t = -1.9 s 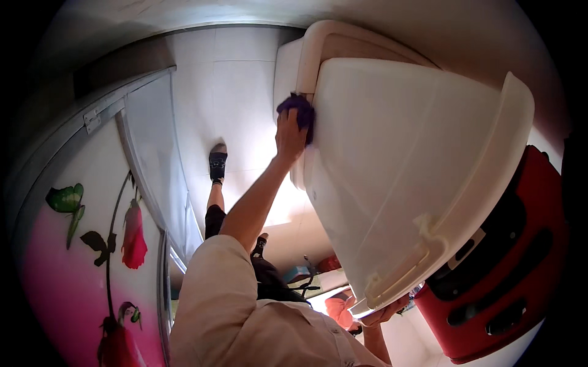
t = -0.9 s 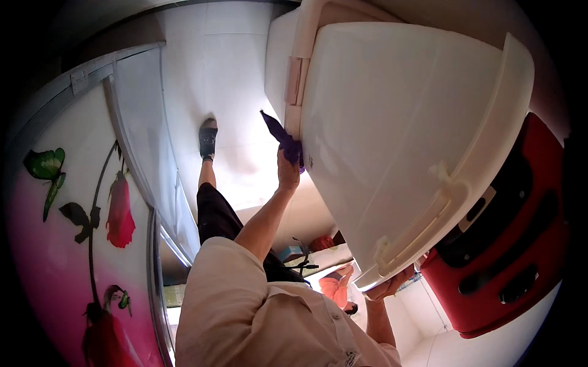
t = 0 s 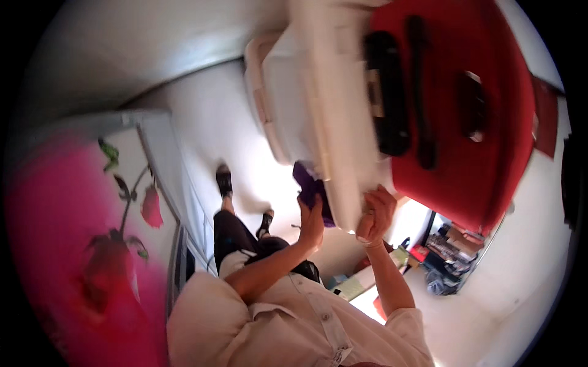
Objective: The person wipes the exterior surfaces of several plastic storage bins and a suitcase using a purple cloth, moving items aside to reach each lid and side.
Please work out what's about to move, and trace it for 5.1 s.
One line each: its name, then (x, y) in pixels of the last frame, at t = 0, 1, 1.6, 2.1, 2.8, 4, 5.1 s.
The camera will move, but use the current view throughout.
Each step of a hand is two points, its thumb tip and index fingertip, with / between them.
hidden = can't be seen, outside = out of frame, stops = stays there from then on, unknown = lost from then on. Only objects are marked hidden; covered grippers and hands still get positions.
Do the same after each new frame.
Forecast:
purple cleaning cloth: (312, 189) (268, 156) hidden hidden (309, 218) (433, 208) (441, 180)
left hand: (316, 195)/(308, 188) (283, 152)/(289, 138) (287, 122)/(292, 118) (292, 115)/(297, 114) (326, 198)/(325, 200) (445, 197)/(437, 191) (462, 119)/(465, 110)
right hand: (370, 212)/(368, 197) (337, 192)/(344, 187) (337, 203)/(346, 195) (341, 200)/(347, 193) (382, 230)/(390, 223) (437, 211)/(434, 204) (445, 181)/(441, 176)

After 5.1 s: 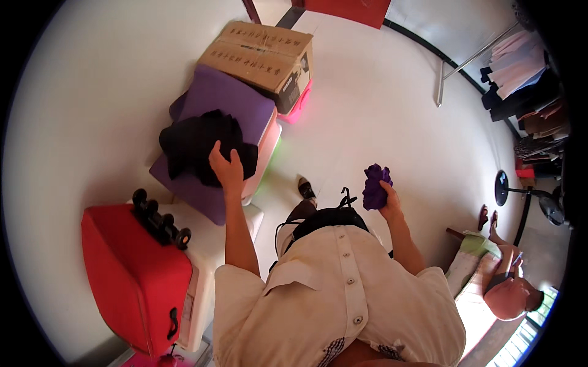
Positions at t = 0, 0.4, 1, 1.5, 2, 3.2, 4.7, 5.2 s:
purple cleaning cloth: (376, 186) (364, 147) (308, 89) (283, 78) (272, 87) (257, 67) (260, 75) (277, 9)
folded purple mat: (219, 133) (219, 133) (219, 133) (214, 139) (214, 142) (211, 125) (216, 136) (203, 82)
black garment: (204, 147) (204, 147) (204, 147) (201, 157) (203, 178) (187, 154) (212, 174) (195, 130)
left hand: (234, 150)/(219, 139) (263, 92)/(253, 76) (227, 134)/(202, 125) (203, 161)/(190, 179) (204, 190)/(196, 204) (168, 175)/(163, 188) (217, 202)/(208, 208) (205, 172)/(191, 186)
right hand: (382, 181)/(374, 178) (370, 140)/(363, 139) (308, 82)/(305, 85) (282, 71)/(278, 76) (272, 79)/(269, 81) (249, 58)/(247, 67) (255, 67)/(248, 73) outside/(257, 3)

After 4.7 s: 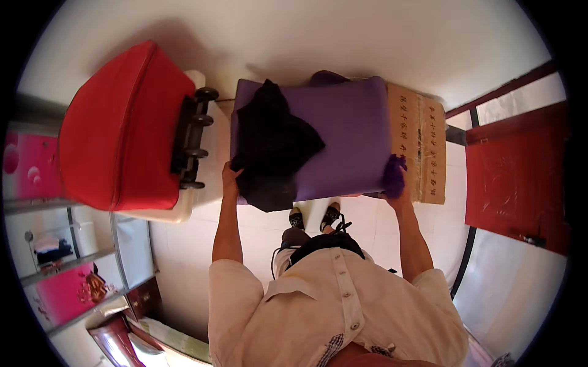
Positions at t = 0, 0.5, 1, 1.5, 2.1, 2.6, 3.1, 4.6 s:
purple cleaning cloth: (394, 176) (468, 205) (510, 231) (117, 191) (135, 201) (354, 143) (348, 141) (298, 170)
folded purple mat: (314, 139) (374, 141) (273, 132) (64, 140) (109, 109) (82, 136) (69, 177) (101, 188)
black garment: (272, 147) (314, 155) (107, 92) (33, 130) (53, 108) hidden hidden hidden
left hand: (246, 168)/(236, 159) (272, 189)/(250, 174) (42, 163)/(45, 136) (20, 179)/(18, 169) (37, 151)/(32, 142) (64, 205)/(46, 165) (62, 204)/(40, 190) (107, 249)/(91, 243)
right hand: (401, 168)/(393, 161) (479, 189)/(475, 184) (497, 210)/(505, 204) (109, 194)/(106, 166) (134, 189)/(138, 174) (347, 143)/(365, 130) (336, 150)/(339, 136) (307, 189)/(296, 187)

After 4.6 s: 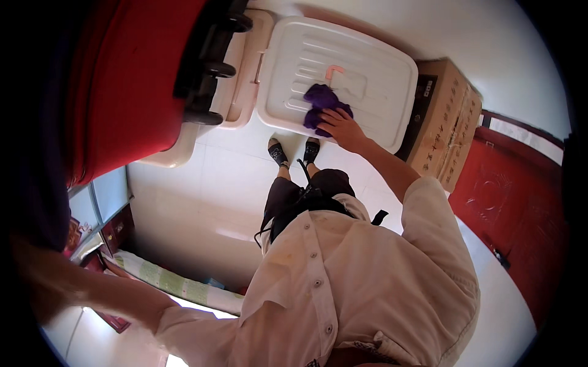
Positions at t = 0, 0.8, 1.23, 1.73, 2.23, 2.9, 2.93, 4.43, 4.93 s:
purple cleaning cloth: (325, 108) (390, 135) (316, 128) (362, 93) (392, 96) (398, 65) (395, 64) (294, 27) (276, 64)
left hand: (84, 276)/(60, 283) (266, 109)/(250, 105) (262, 110)/(246, 106) (267, 113)/(256, 114) (268, 110)/(250, 106) (277, 114)/(253, 104) (277, 115)/(252, 105) (283, 113)/(264, 118) (281, 113)/(262, 118)
right hand: (331, 133)/(319, 126) (376, 151)/(377, 142) (307, 144)/(304, 132) (339, 96)/(340, 87) (379, 116)/(388, 102) (382, 69)/(391, 64) (377, 68)/(386, 62) (286, 49)/(285, 33) (277, 75)/(277, 63)

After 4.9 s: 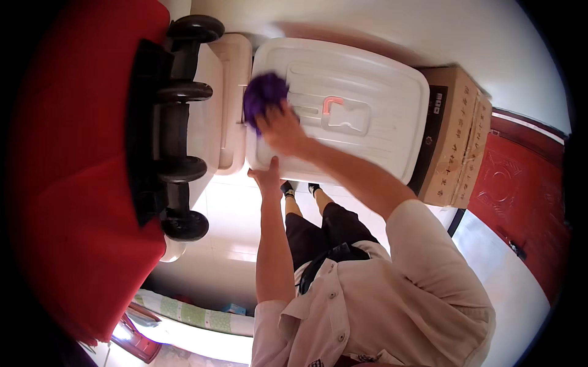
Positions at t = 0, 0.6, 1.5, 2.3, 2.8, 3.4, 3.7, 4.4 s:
purple cleaning cloth: (265, 100) (267, 153) (369, 155) (254, 151) (253, 101) (329, 69) (281, 65) (403, 89)
left hand: (278, 156)/(258, 162) (243, 163)/(265, 147) (252, 152)/(262, 152) (280, 175)/(259, 155) (276, 165)/(257, 160) (273, 166)/(257, 161) (266, 168)/(251, 162) (312, 148)/(299, 123)
right hand: (268, 116)/(265, 101) (279, 185)/(273, 176) (391, 154)/(412, 129) (261, 167)/(244, 156) (259, 107)/(250, 95) (326, 72)/(328, 61) (280, 77)/(276, 59) (406, 98)/(409, 89)

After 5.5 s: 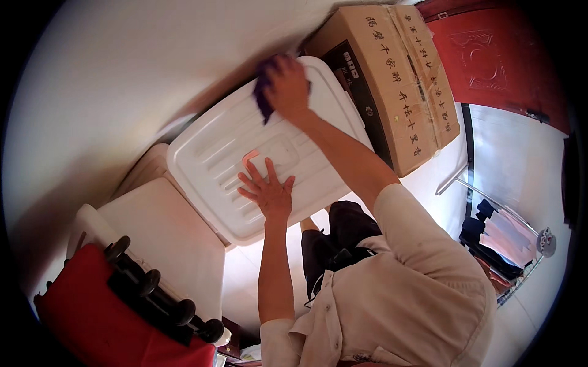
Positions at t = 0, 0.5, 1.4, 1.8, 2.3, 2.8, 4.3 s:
purple cleaning cloth: (274, 87) (211, 127) (346, 162) (298, 189) (336, 170) (263, 222) (299, 230)
left hand: (293, 177)/(267, 160) (275, 183)/(260, 164) (284, 167)/(257, 149) (277, 165)/(249, 149) (276, 164)/(247, 148) (262, 167)/(255, 139) (257, 171)/(258, 142)
right hand: (266, 91)/(265, 72) (222, 130)/(214, 121) (351, 177)/(354, 166) (311, 198)/(311, 192) (339, 177)/(341, 172) (255, 231)/(259, 222) (296, 238)/(302, 226)

